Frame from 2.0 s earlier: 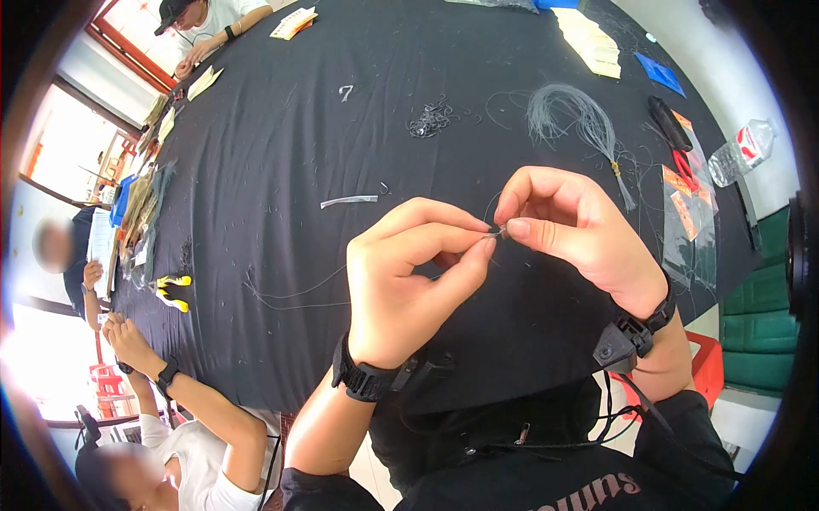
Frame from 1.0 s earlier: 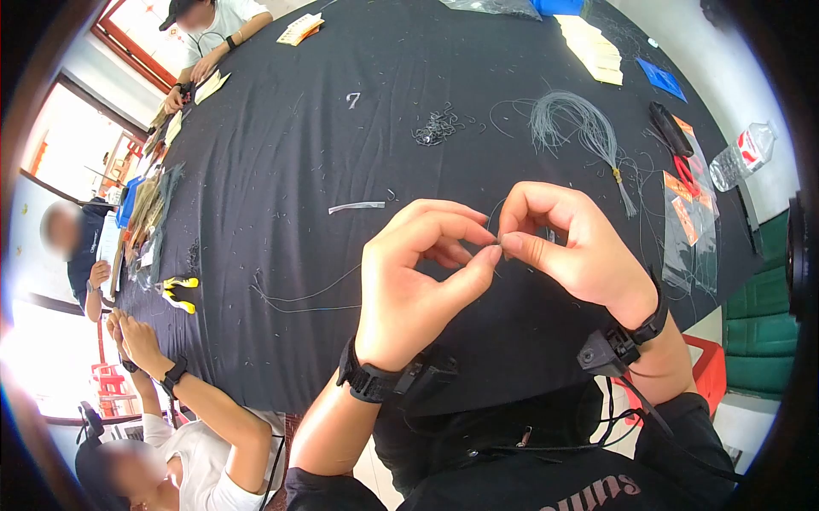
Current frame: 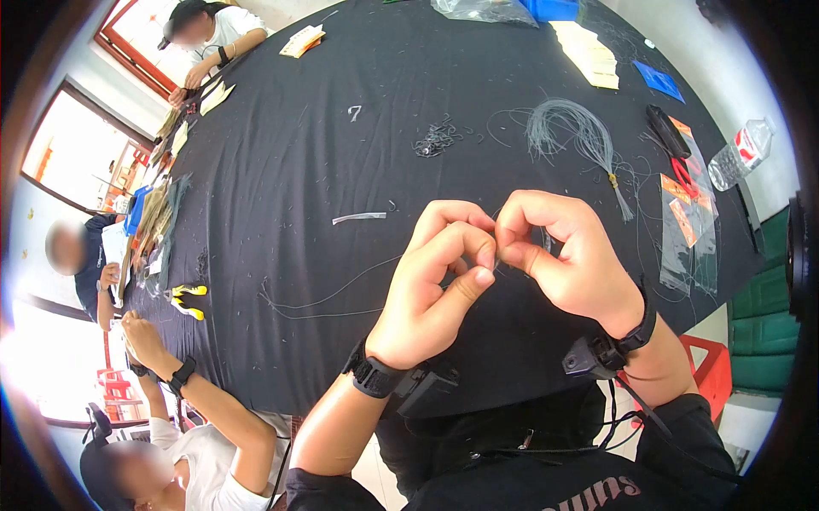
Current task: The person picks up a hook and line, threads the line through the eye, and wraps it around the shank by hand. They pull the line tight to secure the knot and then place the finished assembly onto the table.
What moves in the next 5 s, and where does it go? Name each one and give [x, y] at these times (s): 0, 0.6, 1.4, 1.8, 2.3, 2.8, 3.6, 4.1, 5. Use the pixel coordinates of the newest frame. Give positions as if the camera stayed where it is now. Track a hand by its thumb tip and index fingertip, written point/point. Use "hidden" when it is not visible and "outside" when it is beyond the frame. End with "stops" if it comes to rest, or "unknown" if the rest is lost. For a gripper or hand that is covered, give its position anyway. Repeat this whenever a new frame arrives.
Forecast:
thin fishing line with small hook: [498, 259] [504, 246] [507, 239] [505, 238] [498, 234] [488, 234] [496, 241] [492, 259] [487, 262]
left hand: [491, 269]/[486, 266] [439, 232]/[464, 181] [439, 236]/[457, 229] [450, 236]/[462, 226] [493, 259]/[486, 235] [473, 247]/[477, 247] [470, 250]/[493, 259] [472, 256]/[495, 275] [463, 253]/[478, 283]
right hand: [506, 249]/[514, 249] [504, 234]/[515, 236] [504, 227]/[515, 230] [505, 227]/[513, 230] [501, 225]/[500, 228] [498, 228]/[498, 236] [507, 229]/[502, 227] [505, 253]/[498, 248] [514, 259]/[505, 251]

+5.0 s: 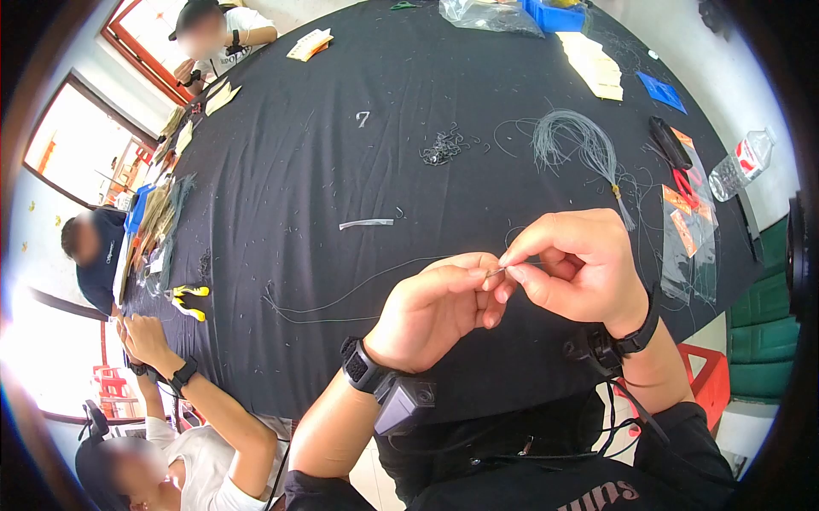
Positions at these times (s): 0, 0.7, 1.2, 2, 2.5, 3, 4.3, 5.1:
thin fishing line with small hook: [496, 271] [501, 257] [500, 257] [494, 262] [492, 267] [494, 266] [490, 247] [487, 254]
left hand: [473, 262]/[487, 291] [474, 256]/[486, 250] [487, 266]/[481, 253] [480, 258]/[473, 257] [476, 256]/[472, 257] [480, 258]/[475, 255] [475, 251]/[476, 255] [482, 254]/[486, 266]
right hand: [522, 268]/[514, 260] [516, 256]/[518, 253] [512, 255]/[516, 254] [510, 259]/[513, 258] [511, 262]/[512, 260] [511, 270]/[512, 260] [512, 252]/[506, 236] [504, 261]/[505, 248]

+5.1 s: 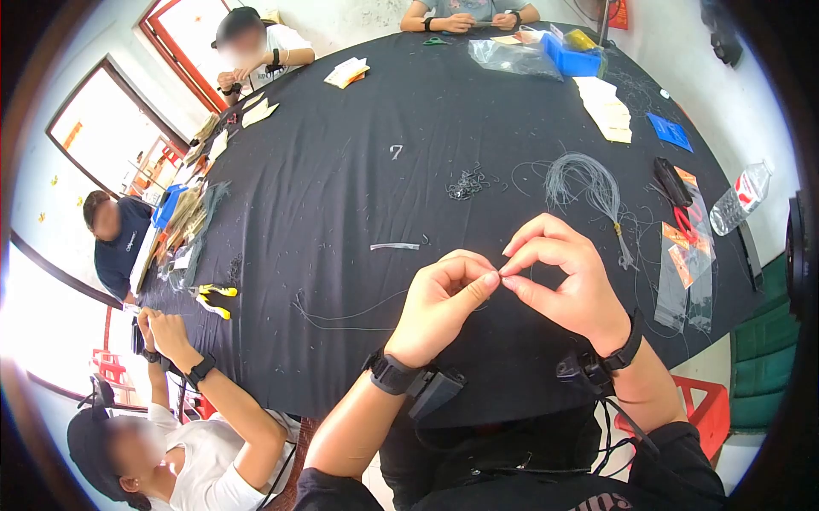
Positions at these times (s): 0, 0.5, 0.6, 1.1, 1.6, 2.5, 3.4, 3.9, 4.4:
left hand: [495, 276]/[497, 287] [497, 283]/[496, 289] [497, 284]/[496, 290] [499, 283]/[496, 294] [498, 282]/[501, 297] [501, 285]/[497, 290] [493, 280]/[487, 280] [495, 278]/[489, 274] [493, 274]/[486, 259]

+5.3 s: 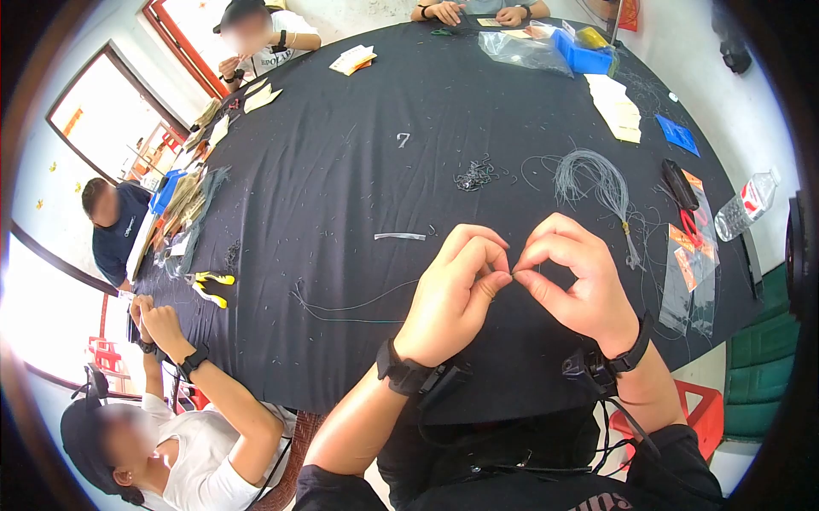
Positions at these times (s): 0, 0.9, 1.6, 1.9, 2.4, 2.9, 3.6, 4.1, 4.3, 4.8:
thin fishing line with small hook: [512, 273] [517, 272] [516, 271] [516, 271] [518, 271] [514, 281] [518, 266] [500, 264] [477, 255] [369, 292]
left hand: [503, 273]/[498, 271] [511, 276]/[502, 265] [511, 276]/[503, 269] [507, 272]/[502, 268] [512, 280]/[505, 267] [503, 278]/[502, 275] [518, 290]/[512, 254] [500, 273]/[506, 252] [466, 261]/[472, 237] [295, 292]/[294, 273]
right hand: [524, 276]/[529, 270] [529, 270]/[533, 268] [528, 271]/[530, 267] [527, 270]/[531, 268] [530, 269]/[534, 266] [526, 277]/[528, 274] [532, 266]/[535, 266] [523, 271]/[525, 266] [527, 271]/[525, 248] [599, 322]/[597, 299]

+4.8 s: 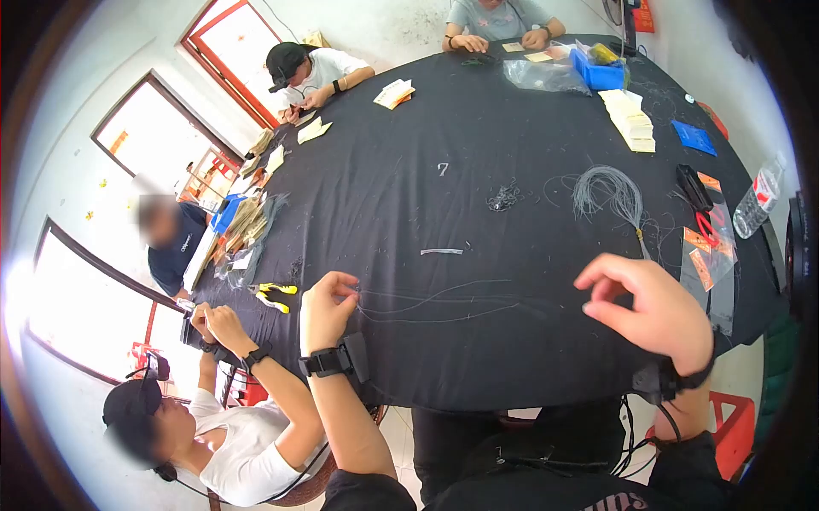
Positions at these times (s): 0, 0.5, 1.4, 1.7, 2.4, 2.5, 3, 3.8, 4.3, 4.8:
thin fishing line strand: hidden hidden hidden [629, 213] [637, 204] [639, 198] [628, 203] [515, 325] [521, 355] [508, 353]
left hand: [353, 296]/[352, 281] [328, 293]/[331, 282] [582, 265]/[589, 248] [634, 271]/[645, 241] [631, 277]/[640, 248] [631, 277]/[640, 248] [609, 235]/[617, 198] [495, 229]/[518, 228] [497, 223]/[508, 224] [476, 213]/[482, 214]

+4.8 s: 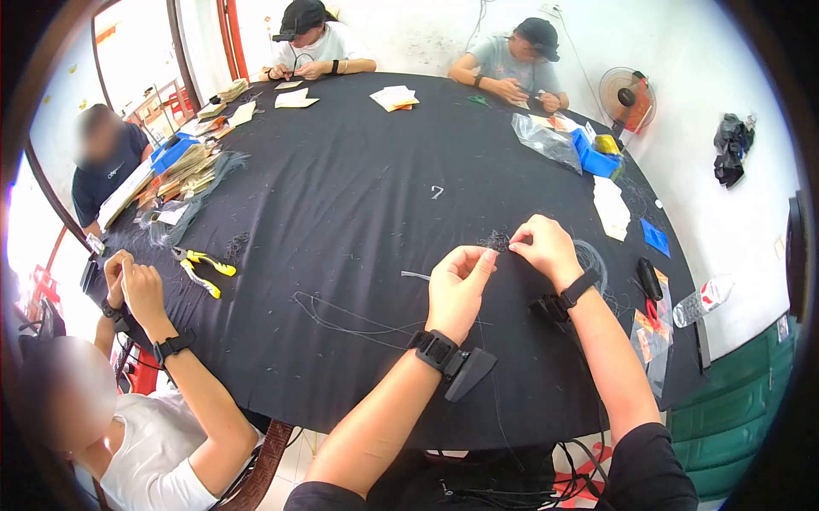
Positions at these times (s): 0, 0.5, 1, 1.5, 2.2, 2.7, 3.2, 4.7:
thin fishing line strand: [494, 396] [494, 399] [494, 398] [492, 394] [499, 388] [501, 380] stops
small dark fishing hook: hidden hidden hidden [512, 235] [530, 262] [532, 279] [526, 281] [532, 289]
left hand: [492, 253]/[493, 255] [493, 256]/[495, 258] [498, 258]/[498, 261] [501, 260]/[500, 265] [507, 264]/[505, 264] [516, 280]/[520, 287] [518, 282]/[518, 291] [525, 290]/[525, 298]
right hand: [513, 246]/[518, 243] [513, 236]/[518, 232] [519, 235]/[524, 232] [513, 234]/[518, 235] [534, 256]/[532, 250] [540, 280]/[536, 280] [529, 281]/[532, 284] [533, 284]/[533, 288]

